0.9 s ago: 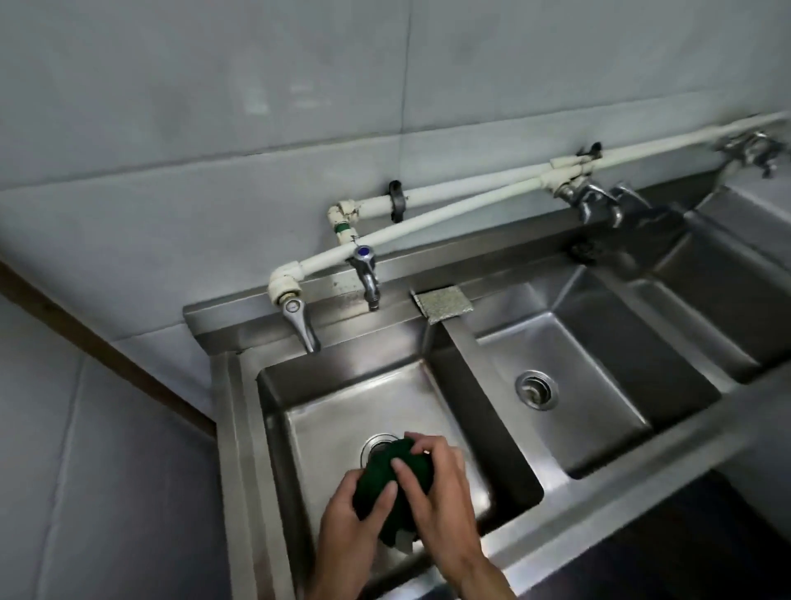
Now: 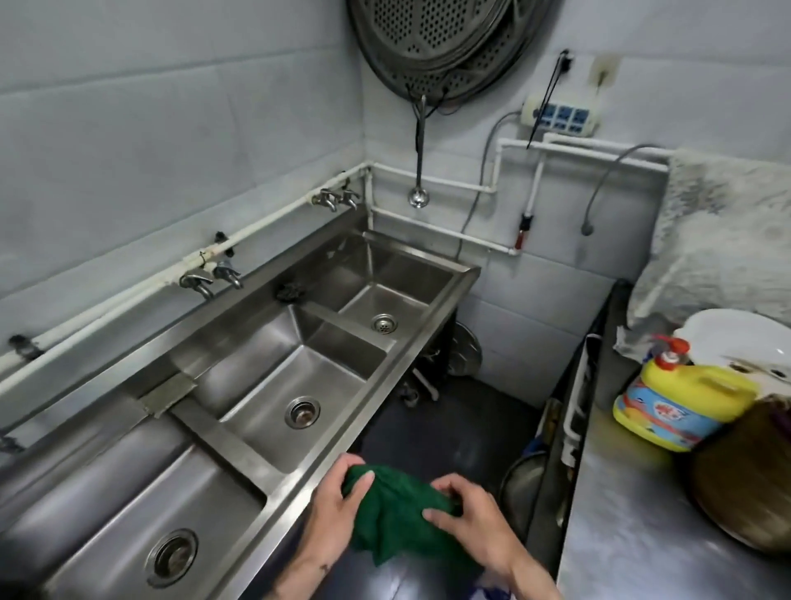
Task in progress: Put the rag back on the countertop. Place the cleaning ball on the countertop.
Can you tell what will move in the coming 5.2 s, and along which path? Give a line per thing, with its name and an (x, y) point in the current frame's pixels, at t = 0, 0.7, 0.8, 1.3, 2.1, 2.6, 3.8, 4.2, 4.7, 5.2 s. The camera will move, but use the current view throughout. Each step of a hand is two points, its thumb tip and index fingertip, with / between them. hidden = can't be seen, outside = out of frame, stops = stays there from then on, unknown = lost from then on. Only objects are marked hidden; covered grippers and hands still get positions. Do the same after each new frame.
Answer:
green rag: (398, 513) (517, 456) (541, 469) (643, 516) (632, 494) hidden hidden hidden hidden (638, 502)
silver scouring sponge: (167, 393) (167, 393) (167, 393) (167, 393) (167, 393) (167, 393) (169, 391) (184, 365) (285, 337) (514, 451)
steel wool cleaning ball: (289, 293) (289, 293) (289, 293) (289, 293) (289, 293) (289, 293) (288, 294) (291, 299) (368, 324) (624, 521)
left hand: (368, 481)/(367, 481) (487, 411)/(490, 402) (508, 417)/(509, 418) (606, 468)/(611, 458) (576, 451)/(572, 431) (342, 380)/(334, 365) (191, 390)/(184, 385) (194, 371)/(189, 363) (279, 350)/(281, 349) (499, 474)/(510, 472)
right hand: (424, 524)/(432, 500) (557, 465)/(572, 450) (582, 469)/(593, 469) (700, 496)/(715, 491) (601, 508)/(627, 484) (389, 373)/(399, 341) (290, 302)/(286, 292) (294, 308)/(288, 297) (362, 334)/(367, 312) (607, 533)/(626, 508)

